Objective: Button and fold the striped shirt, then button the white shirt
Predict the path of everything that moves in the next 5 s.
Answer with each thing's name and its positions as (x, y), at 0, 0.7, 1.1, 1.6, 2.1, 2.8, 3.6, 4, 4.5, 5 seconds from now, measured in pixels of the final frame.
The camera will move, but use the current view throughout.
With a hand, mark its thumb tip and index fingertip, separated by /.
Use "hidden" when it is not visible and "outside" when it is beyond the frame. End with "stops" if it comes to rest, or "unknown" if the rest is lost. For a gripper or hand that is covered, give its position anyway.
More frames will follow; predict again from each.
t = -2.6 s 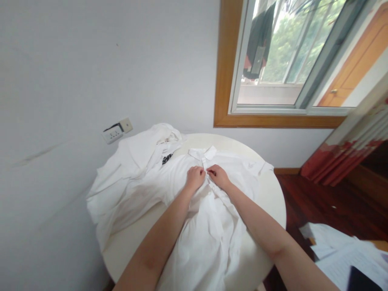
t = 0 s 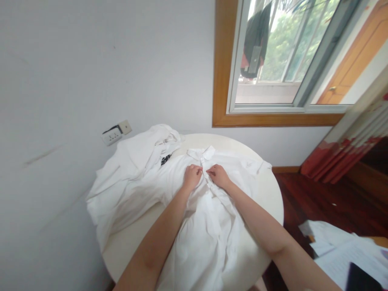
white collared button-up shirt: (206, 209) (203, 202) (204, 199) (203, 200) (204, 201) (204, 202) (206, 203) stops
right hand: (210, 174)/(206, 173) (208, 183)/(207, 171) (207, 175)/(205, 167) (212, 175)/(208, 174) (210, 179)/(207, 179) (209, 178)/(207, 181) (213, 178)/(214, 177) (214, 185)/(212, 181) (215, 186)/(219, 185) (219, 184)/(219, 183)

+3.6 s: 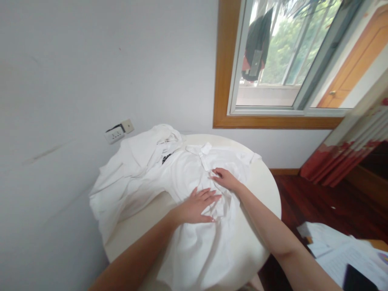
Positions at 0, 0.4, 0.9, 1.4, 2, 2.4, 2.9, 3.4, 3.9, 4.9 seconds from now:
left hand: (215, 223)/(221, 198) (209, 217)/(208, 220) (208, 182)/(208, 182) stops
right hand: (212, 177)/(214, 176) (213, 184)/(212, 180) (215, 185)/(219, 184) (219, 182)/(219, 182) (223, 173)/(219, 170) (214, 182)/(212, 183) (213, 180)/(211, 183) (216, 183)/(211, 184) stops

